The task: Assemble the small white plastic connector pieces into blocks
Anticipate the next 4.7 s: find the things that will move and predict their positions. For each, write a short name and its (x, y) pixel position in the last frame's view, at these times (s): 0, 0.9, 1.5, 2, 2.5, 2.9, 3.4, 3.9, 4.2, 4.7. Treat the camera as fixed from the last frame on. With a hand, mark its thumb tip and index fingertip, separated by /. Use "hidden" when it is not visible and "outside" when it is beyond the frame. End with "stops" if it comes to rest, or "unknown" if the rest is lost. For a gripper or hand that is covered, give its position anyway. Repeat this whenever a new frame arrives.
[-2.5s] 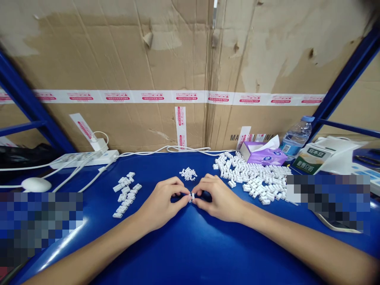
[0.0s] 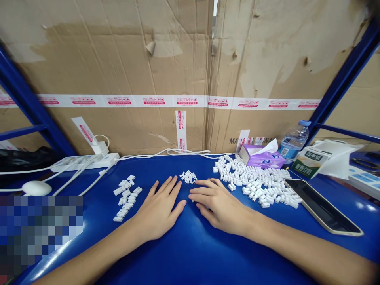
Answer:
white plastic connector block: (137, 191) (137, 191) (139, 191) (184, 199) (189, 203) (191, 201) stops
left hand: (185, 201)/(183, 183) (182, 200)/(182, 185) (135, 187)/(143, 189) (184, 197)/(187, 199) (186, 206)/(190, 202) (188, 205)/(191, 203) (189, 204)/(192, 203) (189, 204)/(194, 203) (190, 204)/(194, 204) (190, 205)/(193, 206)
right hand: (199, 204)/(187, 199) (217, 180)/(213, 180) (207, 192)/(203, 191) (206, 192)/(203, 191) (203, 191)/(198, 189) (205, 192)/(189, 183) (204, 187)/(195, 188) (200, 194)/(191, 198) (197, 199)/(187, 203) (197, 200)/(187, 205)

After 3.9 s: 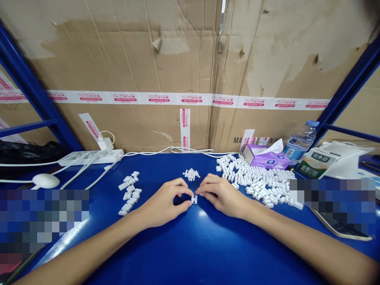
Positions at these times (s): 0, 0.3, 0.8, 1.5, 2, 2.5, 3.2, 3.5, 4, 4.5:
left hand: (192, 201)/(196, 200) (193, 202)/(197, 201) (193, 202)/(196, 203) (193, 202)/(195, 204) (192, 201)/(198, 201) (193, 202)/(197, 201) (193, 201)/(197, 199) (187, 194)/(191, 186) (186, 194)/(186, 178) (185, 193)/(190, 178)
right hand: (202, 192)/(193, 196) (200, 196)/(191, 200) (200, 197)/(190, 202) (200, 197)/(191, 203) (200, 200)/(190, 205) (197, 200)/(195, 199) (199, 193)/(194, 188) (202, 197)/(200, 179) (198, 202)/(200, 180) (198, 201)/(200, 180)

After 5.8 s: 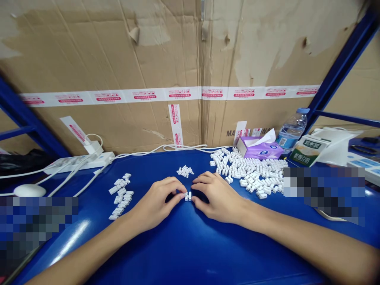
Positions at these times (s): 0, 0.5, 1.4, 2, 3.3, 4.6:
left hand: (183, 193)/(188, 197) (184, 197)/(190, 198) (185, 194)/(192, 199) (185, 196)/(193, 201) (187, 196)/(189, 197) (183, 196)/(181, 178)
right hand: (192, 198)/(190, 193) (190, 200)/(189, 197) (190, 200)/(188, 199) (190, 200)/(188, 199) (191, 199)/(188, 197) (194, 194)/(194, 174)

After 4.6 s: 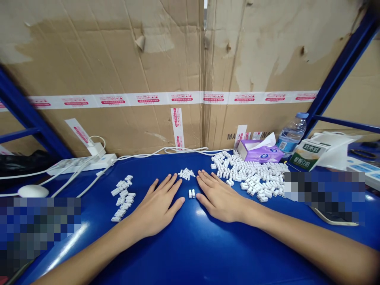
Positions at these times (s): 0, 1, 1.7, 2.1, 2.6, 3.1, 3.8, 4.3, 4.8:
white plastic connector block: (131, 196) (131, 196) (131, 196) (131, 196) (131, 196) (131, 196) (137, 194) (147, 196) (173, 192)
right hand: (195, 197)/(196, 177) (198, 195)/(195, 177) (198, 194)/(196, 195) (211, 179)/(215, 179) (209, 180)/(210, 177) (201, 192)/(200, 190) stops

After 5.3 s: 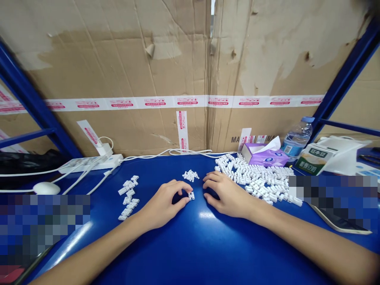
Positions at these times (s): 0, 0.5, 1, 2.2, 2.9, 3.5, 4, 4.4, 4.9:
left hand: (188, 198)/(193, 195) (182, 187)/(185, 183) (181, 194)/(181, 178) (183, 196)/(189, 192) (189, 199)/(191, 197) (190, 203)/(194, 200) stops
right hand: (206, 194)/(203, 193) (206, 195)/(200, 177) (206, 195)/(200, 177) (207, 192)/(194, 195) (199, 196)/(195, 199) (198, 196)/(192, 199) (198, 196)/(195, 202) (198, 196)/(196, 198) (195, 199)/(195, 201)

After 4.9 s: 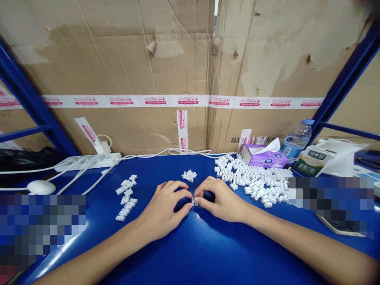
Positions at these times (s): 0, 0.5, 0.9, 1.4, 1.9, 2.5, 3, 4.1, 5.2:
left hand: (189, 204)/(193, 201) (189, 204)/(194, 202) (189, 203)/(194, 201) (189, 204)/(193, 201) (189, 203)/(193, 201) (185, 200)/(185, 182) (185, 199)/(186, 182) (183, 190)/(192, 187) (181, 186)/(188, 190)
right hand: (195, 200)/(195, 202) (195, 205)/(197, 203) (195, 205)/(196, 202) (195, 204)/(196, 203) (195, 205)/(195, 199) (196, 210)/(198, 181) stops

